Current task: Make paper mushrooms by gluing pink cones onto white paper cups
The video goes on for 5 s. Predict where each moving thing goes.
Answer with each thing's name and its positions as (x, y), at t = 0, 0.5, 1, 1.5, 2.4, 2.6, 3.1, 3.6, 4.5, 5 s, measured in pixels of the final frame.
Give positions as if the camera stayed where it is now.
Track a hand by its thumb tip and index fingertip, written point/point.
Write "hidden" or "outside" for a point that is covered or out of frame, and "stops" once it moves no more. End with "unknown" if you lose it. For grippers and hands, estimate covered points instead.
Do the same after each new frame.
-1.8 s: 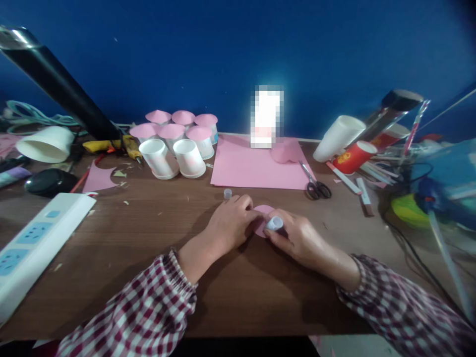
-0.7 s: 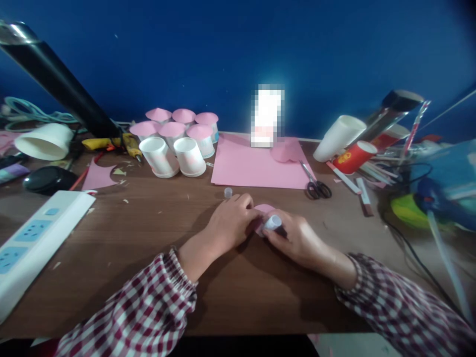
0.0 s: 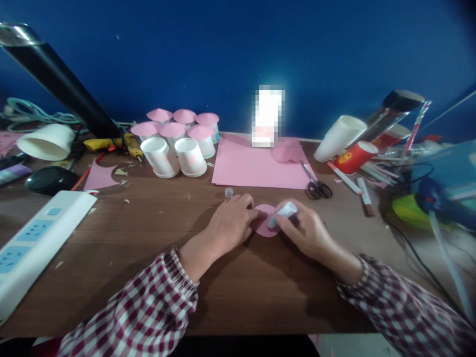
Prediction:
pink paper circle cone: (264, 220) (267, 221) (268, 220) (274, 212) (273, 203) (273, 205) (271, 204) (272, 204) (275, 207) (274, 211)
white glue stick: (282, 214) (304, 192) (330, 177) (340, 179) stops
left hand: (255, 222)/(263, 214) (255, 219)/(262, 208) (262, 222)/(262, 208) (268, 213)/(265, 200) (272, 211)/(269, 207) (271, 214)/(268, 212) (272, 212)/(267, 211) (274, 213)/(269, 209) (282, 223)/(269, 204) (283, 226)/(269, 199)
right hand: (277, 217)/(276, 219) (307, 195)/(307, 189) (332, 181)/(335, 177) (324, 181)/(313, 180) (286, 206)/(282, 214) (287, 206)/(284, 213) (282, 209)/(281, 214) (282, 208)/(283, 214) (283, 211)/(279, 204) (281, 216)/(280, 204)

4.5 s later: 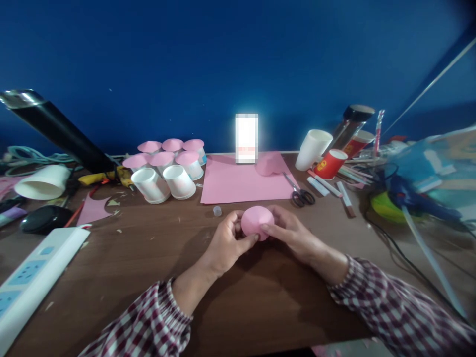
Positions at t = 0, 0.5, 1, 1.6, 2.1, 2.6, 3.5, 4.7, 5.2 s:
pink paper circle cone: (257, 220) (256, 224) (259, 222) (259, 226) (259, 228) stops
left hand: (264, 235)/(253, 218) (265, 237)/(253, 213) (266, 243)/(249, 206) (266, 245)/(250, 207) (262, 232)/(247, 211) (248, 228)/(251, 232) (254, 229)/(255, 237) (257, 235)/(255, 244) (259, 238)/(259, 244)
right hand: (262, 224)/(261, 216) (261, 228)/(262, 217) (263, 224)/(263, 211) (261, 226)/(261, 212) (268, 226)/(269, 202) (271, 210)/(269, 214) (273, 205)/(270, 213) (271, 211)/(266, 215) (271, 213)/(265, 216)

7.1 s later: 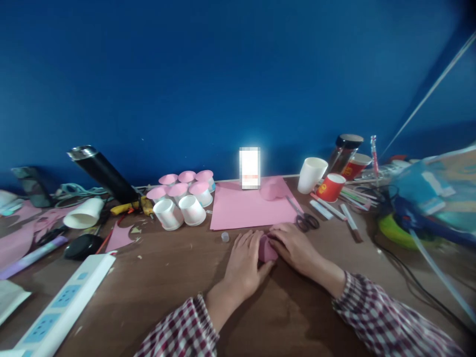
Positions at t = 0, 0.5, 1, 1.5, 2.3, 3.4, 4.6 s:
pink paper circle cone: (267, 249) (266, 252) (266, 252) (266, 252) (266, 252) (268, 264) (265, 246)
left hand: (271, 260)/(264, 233) (253, 236)/(252, 226) (246, 228)/(250, 228) (252, 231)/(252, 231) (262, 241)/(259, 236) (267, 261)/(264, 243) (265, 246)/(260, 231)
right hand: (271, 239)/(267, 238) (291, 214)/(280, 215) (292, 214)/(279, 215) (297, 210)/(282, 213) (277, 245)/(270, 230) (281, 240)/(271, 234) (267, 244)/(266, 230)

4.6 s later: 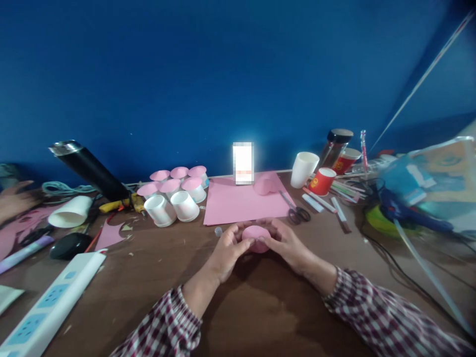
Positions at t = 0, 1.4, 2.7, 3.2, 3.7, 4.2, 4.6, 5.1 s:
left hand: (256, 238)/(253, 224) (255, 237)/(248, 222) (259, 241)/(257, 234) (261, 241)/(257, 232) (261, 242)/(257, 236) (257, 239)/(250, 226) stops
right hand: (259, 237)/(258, 224) (256, 245)/(253, 227) (258, 235)/(261, 238) (259, 235)/(262, 239) (260, 237)/(262, 239) (259, 238)/(263, 241) (272, 222)/(271, 227) (295, 212)/(299, 211)

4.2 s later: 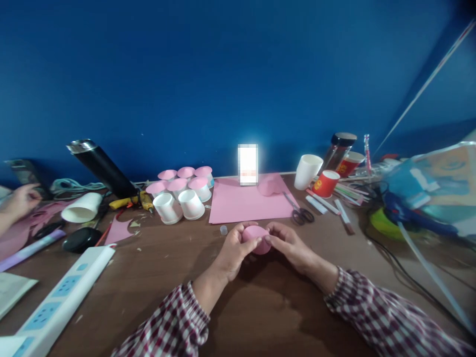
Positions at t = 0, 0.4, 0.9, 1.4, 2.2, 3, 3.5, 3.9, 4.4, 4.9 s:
pink paper circle cone: (257, 239) (257, 239) (254, 237) (252, 234) (245, 228) stops
black-handled scissors: (298, 211) (298, 211) (298, 211) (301, 206) (268, 229) (264, 236) stops
left hand: (263, 237)/(255, 225) (264, 239)/(256, 227) (261, 235)/(255, 226) (257, 230)/(253, 225) (250, 224)/(246, 218) stops
right hand: (265, 235)/(268, 239) (277, 221)/(276, 226) (299, 213)/(303, 212) (303, 209)/(300, 207) (267, 238)/(263, 225) (265, 247)/(252, 238) stops

